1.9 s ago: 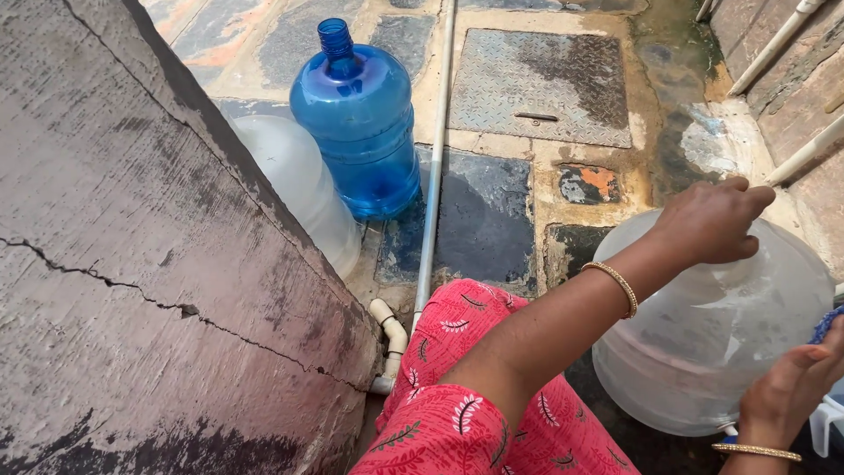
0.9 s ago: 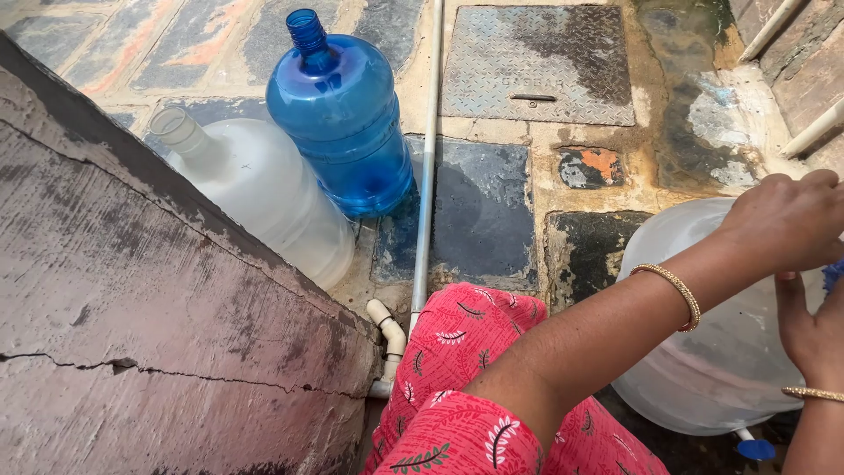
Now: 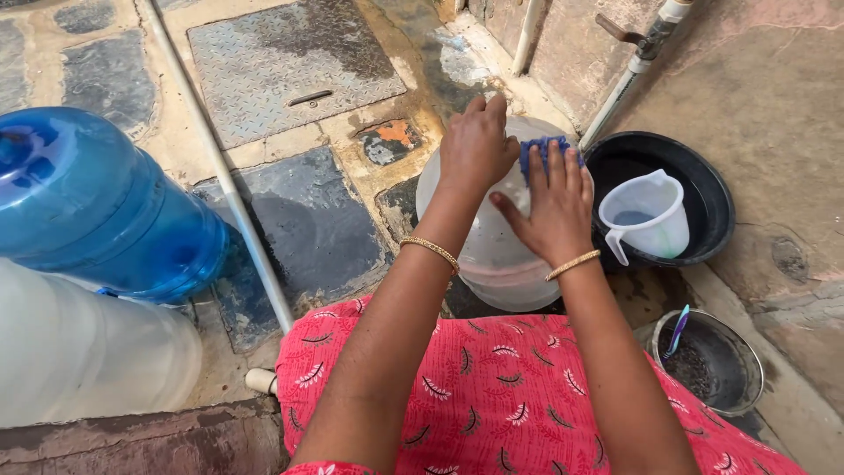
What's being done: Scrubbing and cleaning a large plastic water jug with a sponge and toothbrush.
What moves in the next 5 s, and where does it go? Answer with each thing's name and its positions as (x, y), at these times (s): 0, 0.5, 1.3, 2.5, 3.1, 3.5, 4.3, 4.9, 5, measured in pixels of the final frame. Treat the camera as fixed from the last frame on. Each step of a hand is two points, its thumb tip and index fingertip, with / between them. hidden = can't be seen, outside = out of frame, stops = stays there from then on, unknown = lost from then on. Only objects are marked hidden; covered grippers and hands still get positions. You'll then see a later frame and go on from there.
clear plastic water jug with blue tap: (498, 224) (505, 209) (486, 214) (474, 225) (484, 227) (485, 239) (481, 227) (471, 221) (469, 221)
blue scrubbing sponge: (549, 156) (480, 238) (551, 243) (555, 243) (556, 236) (546, 239) (571, 262) (556, 259) (557, 256)
left hand: (507, 139)/(498, 120) (503, 131)/(487, 112) (457, 165)/(422, 148) (413, 164)/(395, 156) (415, 169)/(399, 160) (416, 175)/(406, 170) (421, 162)/(409, 154) (406, 162)/(395, 155) (405, 163)/(395, 155)
right hand: (497, 196)/(541, 145) (444, 289)/(452, 242) (539, 263)/(559, 232) (551, 264)/(555, 234) (564, 256)/(556, 234) (564, 241)/(548, 232) (570, 265)/(569, 255) (564, 264)/(563, 255) (565, 259)/(563, 248)

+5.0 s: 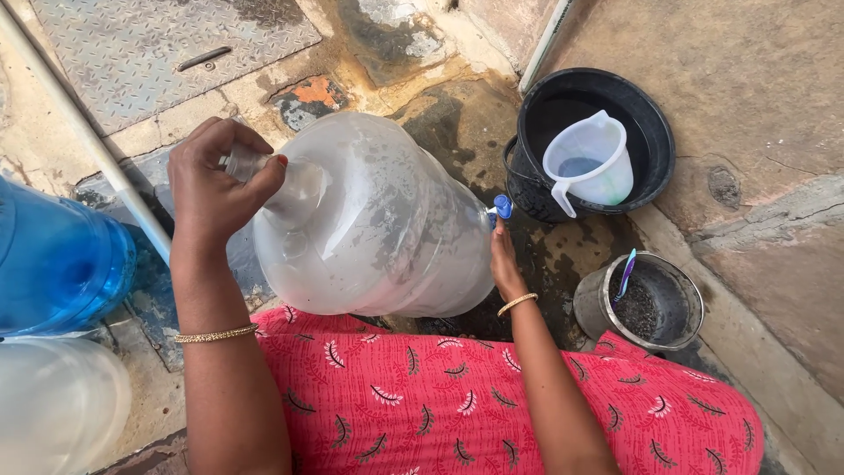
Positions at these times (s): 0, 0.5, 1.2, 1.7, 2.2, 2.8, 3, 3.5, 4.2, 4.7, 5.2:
clear plastic water jug with blue tap: (369, 219) (380, 221) (390, 218) (384, 206) (397, 208) (396, 230) (401, 233) (402, 223) (400, 224) (422, 217) (416, 212)
blue scrubbing sponge: (493, 224) (469, 233) (513, 248) (508, 243) (514, 265) (456, 243) (522, 241) (480, 227) (531, 231) (501, 238) (426, 260)
left hand: (276, 162)/(260, 153) (270, 154)/(259, 151) (278, 149)/(266, 144) (265, 144)/(252, 140) (278, 139)/(267, 137) (304, 149)/(284, 146) (306, 147)/(285, 141) (325, 146)/(300, 131) (327, 155)/(303, 144) (340, 161)/(312, 149) (345, 171)/(318, 156)
right hand: (500, 228)/(500, 214) (482, 262)/(480, 219) (515, 252)/(514, 235) (510, 247)/(509, 234) (517, 252)/(510, 250) (487, 260)/(467, 223) (515, 234)/(523, 227) (477, 246)/(497, 200) (531, 238)/(538, 221) (484, 268)/(507, 223) (418, 323)/(443, 242)

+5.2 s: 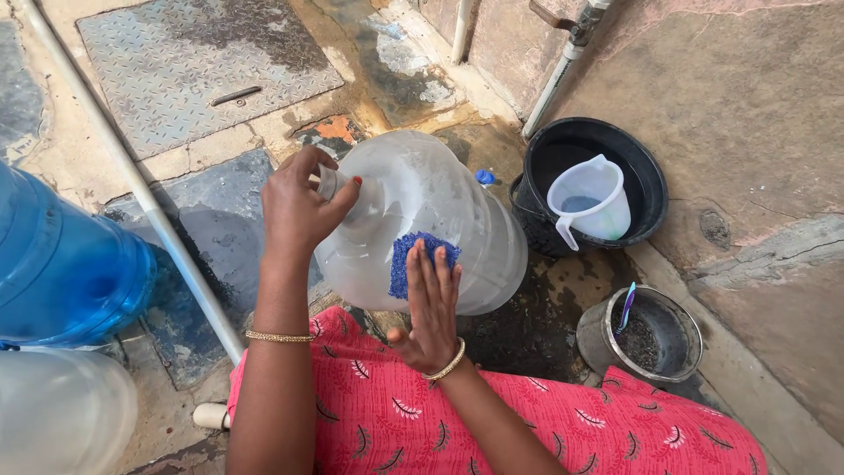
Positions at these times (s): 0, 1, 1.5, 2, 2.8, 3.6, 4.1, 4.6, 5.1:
clear plastic water jug with blue tap: (415, 222) (430, 231) (431, 237) (436, 238) (430, 232) (436, 226) (432, 222) (427, 216) (420, 211)
blue scrubbing sponge: (422, 265) (530, 254) (504, 230) (533, 286) (513, 250) (464, 259) (468, 250) (416, 266) (468, 170)
left hand: (355, 183)/(332, 169) (339, 192)/(323, 181) (332, 193)/(318, 183) (339, 169)/(313, 172) (341, 170)/(317, 169) (356, 163)/(324, 159) (347, 162)/(313, 159) (350, 160)/(323, 152) (386, 156)/(356, 143)
right hand: (413, 321)/(438, 250) (531, 255)/(529, 243) (497, 254)/(507, 224) (549, 262)/(526, 267) (507, 258)/(513, 241) (449, 310)/(481, 253) (459, 301)/(484, 245) (390, 327)/(394, 261) (454, 214)/(457, 167)

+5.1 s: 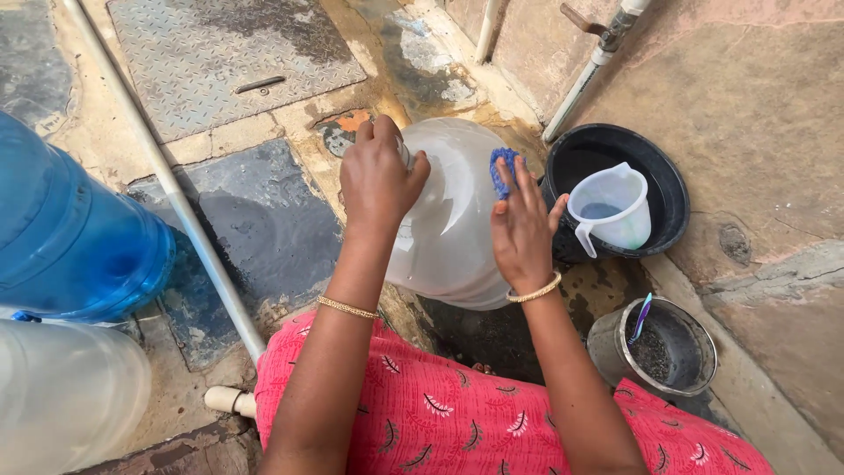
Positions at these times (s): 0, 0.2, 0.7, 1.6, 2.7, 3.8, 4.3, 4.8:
clear plastic water jug with blue tap: (451, 211) (449, 216) (445, 215) (444, 213) (446, 218) (450, 228) (468, 227) (457, 226)
blue scrubbing sponge: (504, 172) (396, 281) (434, 226) (463, 274) (523, 285) (527, 230) (511, 222) (534, 305)
left hand: (420, 154)/(391, 138) (417, 152)/(391, 138) (426, 158)/(396, 144) (389, 154)/(366, 141) (369, 162)/(353, 152) (372, 167)/(358, 160) (395, 175)/(388, 162) (379, 149)/(364, 151)
right hand: (488, 215)/(491, 168) (397, 330)/(392, 281) (391, 279)/(413, 218) (442, 297)/(477, 259) (509, 285)/(532, 275) (540, 241)/(536, 227) (518, 256)/(517, 204) (559, 280)/(525, 281)

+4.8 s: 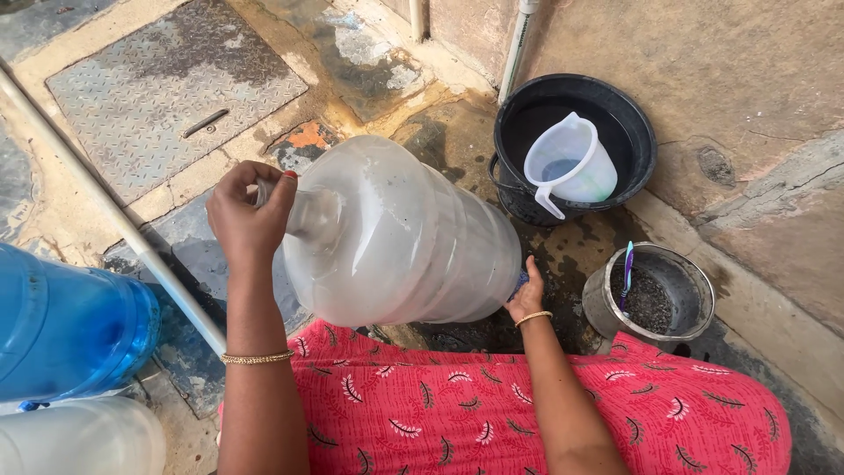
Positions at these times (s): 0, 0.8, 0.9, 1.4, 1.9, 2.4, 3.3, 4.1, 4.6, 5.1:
clear plastic water jug with blue tap: (396, 234) (397, 230) (398, 230) (400, 225) (401, 233) (414, 234) (402, 228) (396, 245) (392, 253) (386, 255)
blue scrubbing sponge: (520, 282) (513, 226) (519, 233) (497, 246) (542, 257) (453, 239) (536, 232) (469, 227) (480, 241) (491, 256)
left hand: (288, 174)/(275, 180) (290, 185)/(275, 181) (296, 186)/(278, 179) (287, 187)/(270, 183) (290, 173)/(256, 188) (297, 191)/(256, 196) (299, 187)/(275, 187) (302, 197)/(283, 192) (300, 195)/(285, 186) (300, 191)/(265, 176)
right hand: (538, 253)/(508, 258) (515, 237)/(521, 223) (529, 234)/(529, 228) (478, 275)/(504, 244) (571, 245)/(542, 255) (446, 289)/(460, 232) (520, 241)/(532, 227) (467, 256)/(481, 208) unknown

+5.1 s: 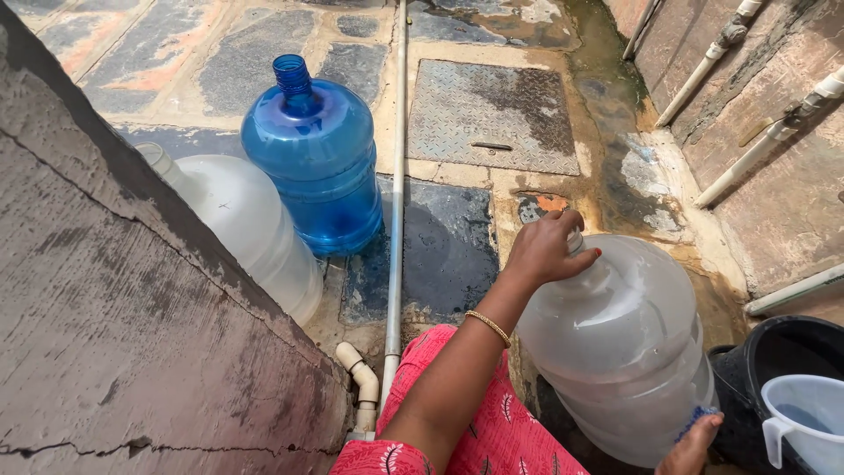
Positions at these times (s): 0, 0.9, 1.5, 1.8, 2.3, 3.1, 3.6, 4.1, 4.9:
clear plastic water jug with blue tap: (617, 343) (618, 344) (644, 345) (634, 343) (634, 350) (639, 350) (654, 351) (659, 364) (649, 355)
blue scrubbing sponge: (696, 421) (654, 376) (660, 392) (692, 433) outside (682, 462) (700, 313) (685, 309) (665, 303)
left hand: (598, 254)/(576, 226) (592, 260)/(576, 239) (595, 265)/(581, 247) (579, 257)/(569, 243) (604, 263)/(576, 241) (599, 264)/(586, 246) (671, 277)/(659, 259) (674, 294)/(677, 280) (688, 329)/(692, 278)
right hand: (695, 431)/(710, 399) (649, 412)/(685, 368) (620, 427)/(673, 390) (669, 431)/(703, 430) outside/(682, 474) (683, 451)/(675, 446) (681, 315)/(689, 287) (596, 327)/(654, 297) (613, 315)/(650, 287)

